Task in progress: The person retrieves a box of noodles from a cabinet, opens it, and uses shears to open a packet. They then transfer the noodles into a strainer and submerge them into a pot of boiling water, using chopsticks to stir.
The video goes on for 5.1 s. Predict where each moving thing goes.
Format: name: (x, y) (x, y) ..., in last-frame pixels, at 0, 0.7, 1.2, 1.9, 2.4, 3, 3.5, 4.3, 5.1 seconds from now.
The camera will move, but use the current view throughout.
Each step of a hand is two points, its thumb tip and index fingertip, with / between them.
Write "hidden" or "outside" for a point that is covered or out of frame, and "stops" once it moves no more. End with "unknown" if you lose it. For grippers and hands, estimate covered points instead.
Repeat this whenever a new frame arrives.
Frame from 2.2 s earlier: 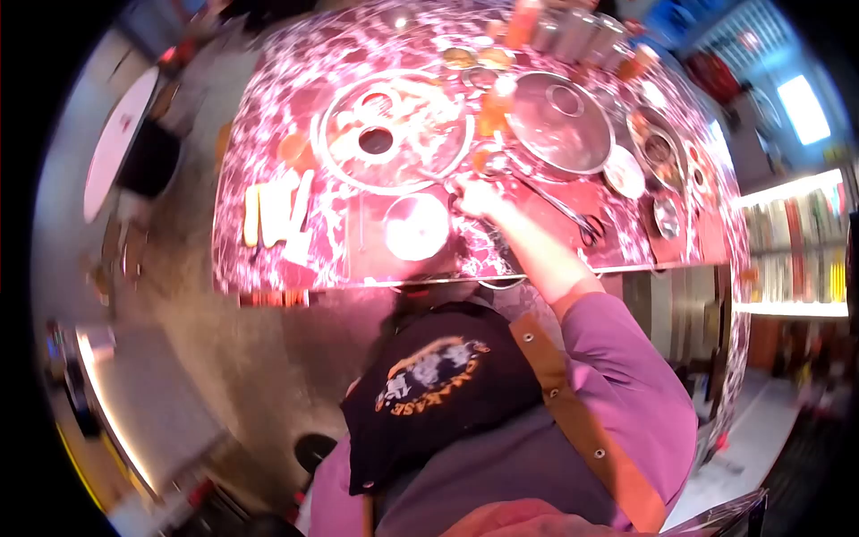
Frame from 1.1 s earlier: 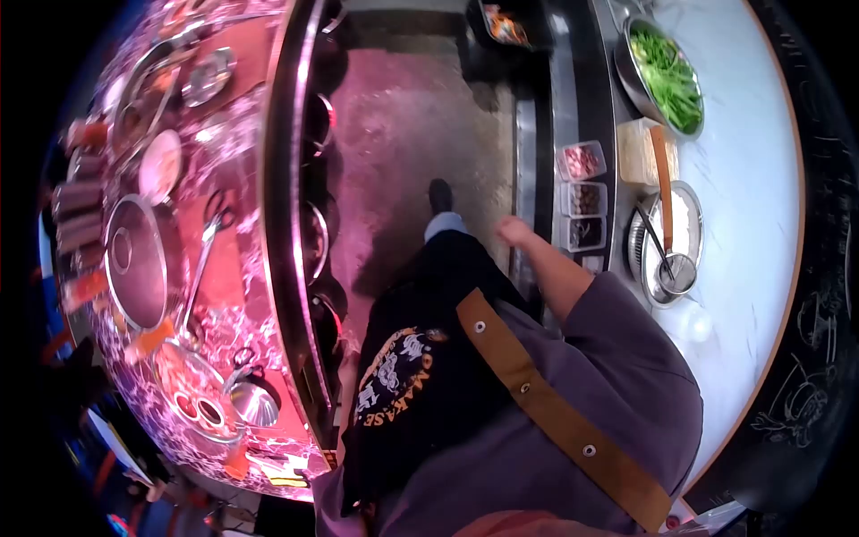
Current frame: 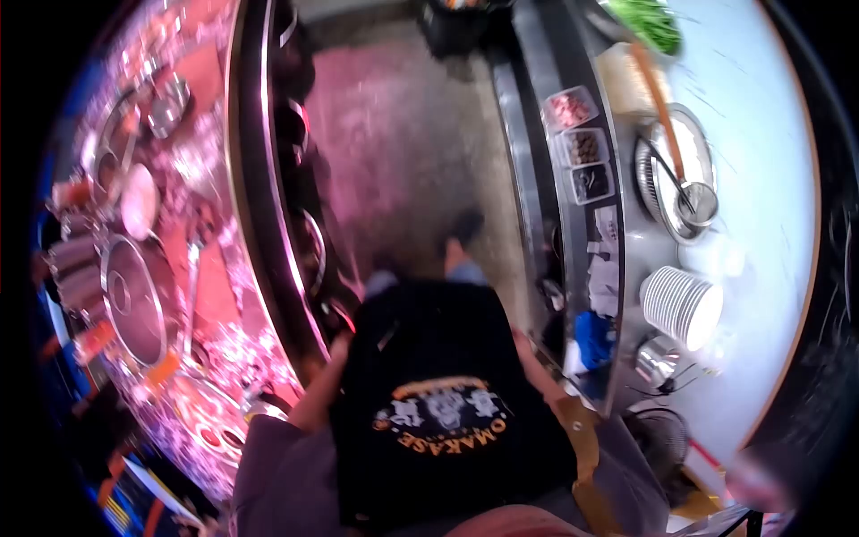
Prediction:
steel sliding cabinet door: hidden hidden hidden hidden hidden (727, 72) (727, 72) (727, 72) (719, 46)
left hand: (355, 335)/(352, 331) (488, 398)/(482, 384) (534, 432)/(537, 428) (662, 471)/(664, 467) (719, 420)/(720, 414) (716, 351)/(713, 350) (750, 258)/(747, 254) (753, 161)/(749, 160) (711, 112)/(710, 115)
right hand: (504, 332)/(501, 332) (500, 475)/(495, 472) (557, 488)/(556, 485) (679, 461)/(682, 460) (672, 422)/(672, 418) (718, 342)/(715, 338) (727, 298)/(726, 300) (756, 148)/(754, 145) (727, 67)/(726, 64)

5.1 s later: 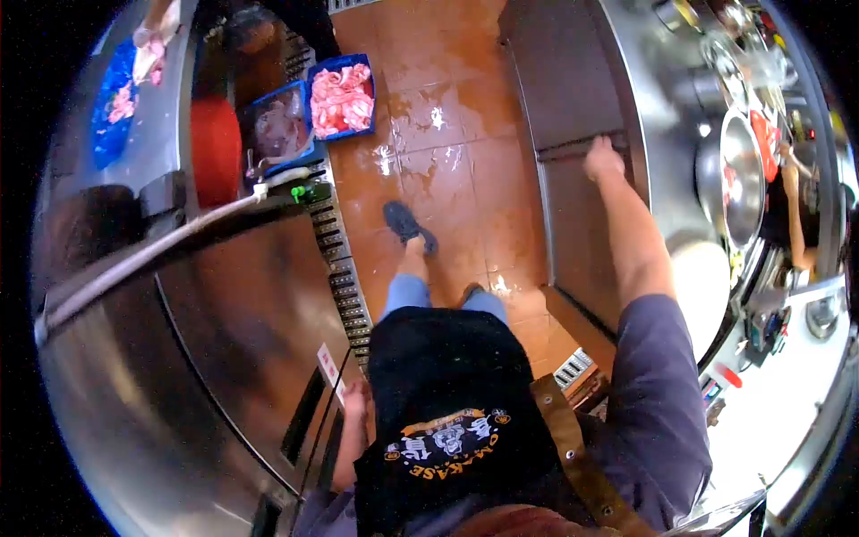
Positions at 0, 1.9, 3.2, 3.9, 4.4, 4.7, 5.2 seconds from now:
red cardboard noodle box: hidden (584, 103) (596, 72) (599, 73) (594, 59) stops
left hand: (360, 383)/(363, 385) (593, 89)/(595, 90) (600, 61)/(587, 63) (606, 68)/(600, 72) (614, 38)/(601, 44) (608, 27)/(601, 34) (608, 37)/(611, 47)
right hand: (594, 162)/(601, 142) (597, 113)/(575, 114) (594, 73)/(610, 79) (602, 41)/(616, 52) stops

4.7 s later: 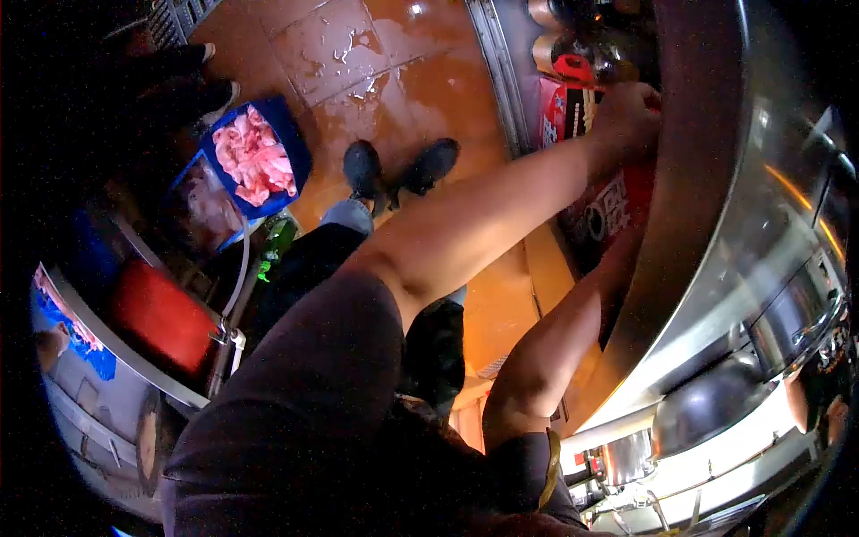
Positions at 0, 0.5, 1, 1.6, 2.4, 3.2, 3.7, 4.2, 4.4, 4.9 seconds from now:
red cardboard noodle box: (615, 204) (610, 220) (603, 150) (594, 99) (502, 25) (266, 406) outside (390, 518) (388, 515) (423, 501)
left hand: (694, 124)/(666, 110) (680, 147)/(677, 149) (651, 45)/(644, 61) outside/(628, 29) (452, 6)/(535, 5) (228, 392)/(255, 361) outside (403, 524)/(402, 508) (397, 520)/(406, 506) (422, 505)/(422, 499)
right hand: (661, 186)/(679, 185) (658, 183)/(674, 179) (652, 134)/(669, 137) (633, 88)/(649, 82) (474, 88)/outside (338, 508)/(304, 485) outside (403, 536)/(378, 519) (390, 527)/(367, 516) (416, 502)/(409, 499)

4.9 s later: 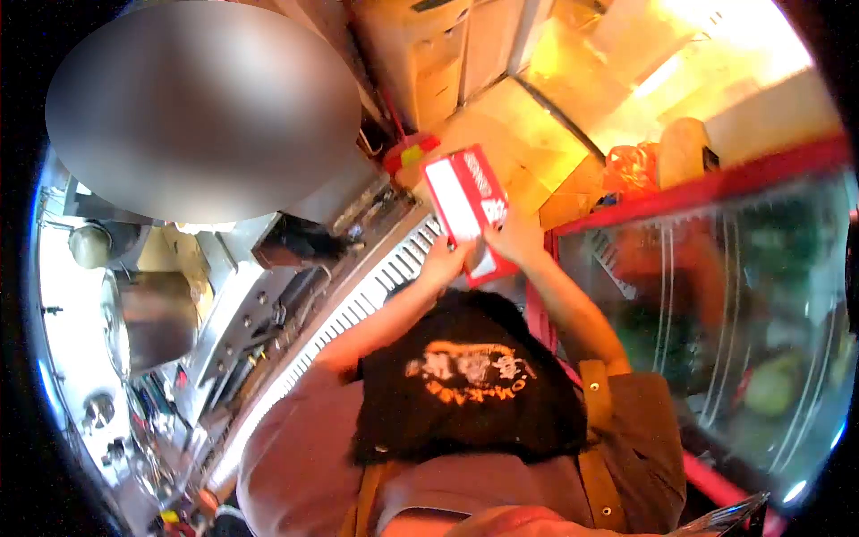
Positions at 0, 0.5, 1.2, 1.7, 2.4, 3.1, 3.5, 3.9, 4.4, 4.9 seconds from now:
red cardboard noodle box: (468, 211) (562, 62) (652, 34) (724, 81) (765, 124) (784, 202) (785, 243) (785, 295) (775, 361) (745, 405)
left hand: (473, 243)/(468, 246) (567, 77)/(562, 83) (661, 35)/(658, 40) (722, 80)/(719, 82) (761, 130)/(756, 129) (781, 206)/(783, 200) (783, 243)/(786, 245) (785, 294)/(788, 300) (775, 363)/(778, 366) (747, 402)/(745, 409)
right hand: (489, 226)/(511, 209) (577, 72)/(586, 68) (663, 43)/(666, 42) (731, 86)/(738, 95) (773, 116)/(775, 123) (787, 199)/(785, 205) (787, 240)/(785, 249) (785, 291)/(782, 301) (772, 361)/(769, 370) (744, 407)/(740, 409)

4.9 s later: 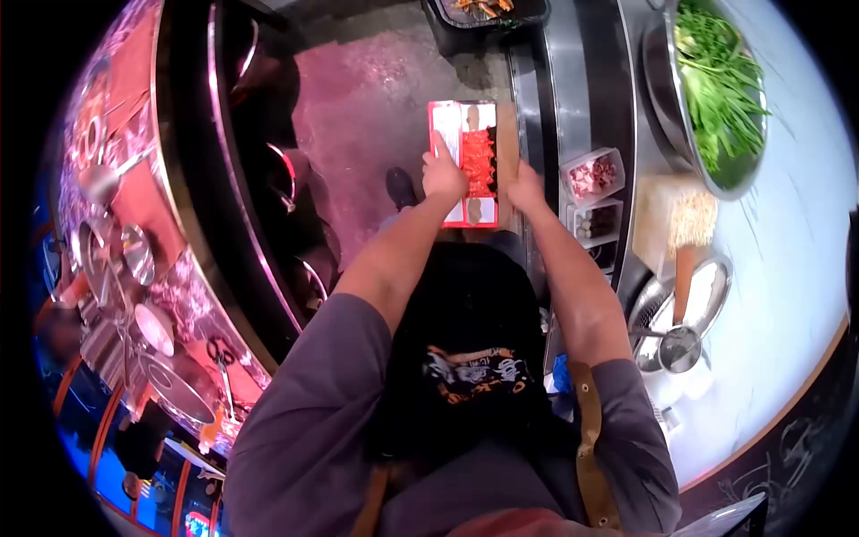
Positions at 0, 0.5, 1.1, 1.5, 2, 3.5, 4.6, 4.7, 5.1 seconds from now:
red cardboard noodle box: (467, 164) (496, 65) (502, 50) (497, 58) (495, 59) (469, 76) (441, 181) (441, 181) hidden
orange-red noodle packet: hidden hidden hidden hidden hidden (484, 111) (406, 149) (325, 232) (262, 429)
left hand: (457, 174)/(432, 138) (479, 97)/(456, 69) (480, 66)/(455, 54) (474, 68)/(455, 61) (480, 91)/(450, 76) (462, 116)/(460, 120) (330, 333)/(322, 324) (322, 351)/(293, 335) (287, 459)/(272, 464)
right hand: (511, 179)/(510, 166) (520, 101)/(516, 93) (509, 86)/(516, 83) (510, 92)/(517, 90) (505, 96)/(512, 90) (493, 107)/(490, 101) (392, 164)/(397, 162) (328, 257)/(332, 255) (259, 452)/(261, 449)

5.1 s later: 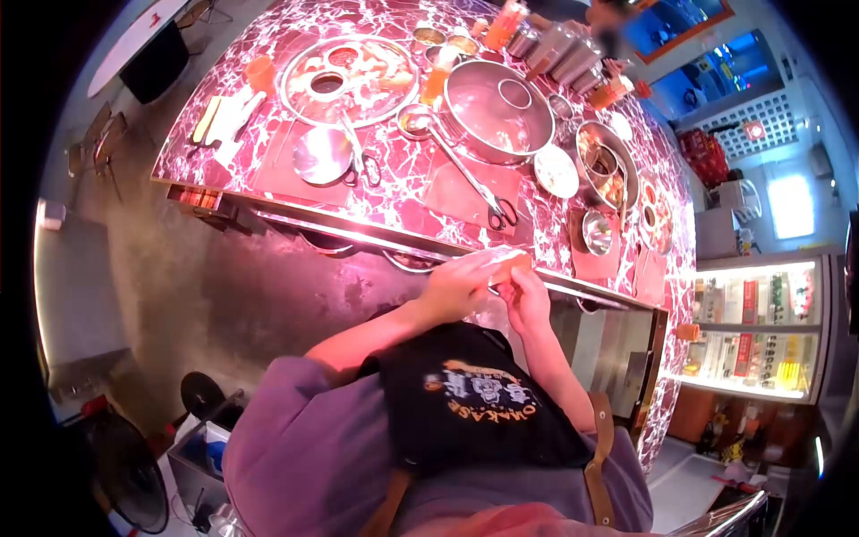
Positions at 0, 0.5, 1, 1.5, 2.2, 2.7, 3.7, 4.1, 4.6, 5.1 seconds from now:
orange-red noodle packet: (499, 263) (407, 290) (405, 282) (473, 244) (521, 228) (530, 217) (500, 199) (488, 185) (483, 195) (481, 194)
black-handled kitchen shears: (491, 203) (491, 203) (489, 202) (490, 198) (552, 228) (564, 219) (516, 181) (551, 217) (529, 210) (528, 211)
left hand: (485, 286)/(499, 265) (384, 286)/(387, 278) (385, 288)/(384, 283) (459, 246)/(459, 240) (507, 215)/(509, 212) (452, 159)/(449, 159) (508, 189)/(508, 180) (481, 173)/(480, 172) (480, 179)/(479, 177) (477, 179)/(476, 177)
right hand: (517, 269)/(511, 266) (429, 276)/(426, 270) (508, 217)/(515, 210) (511, 213)/(512, 209) (543, 235)/(552, 227) (557, 225)/(568, 223) (528, 199)/(534, 184) (566, 236)/(573, 215) (551, 228)/(553, 208) (549, 227)/(554, 209)

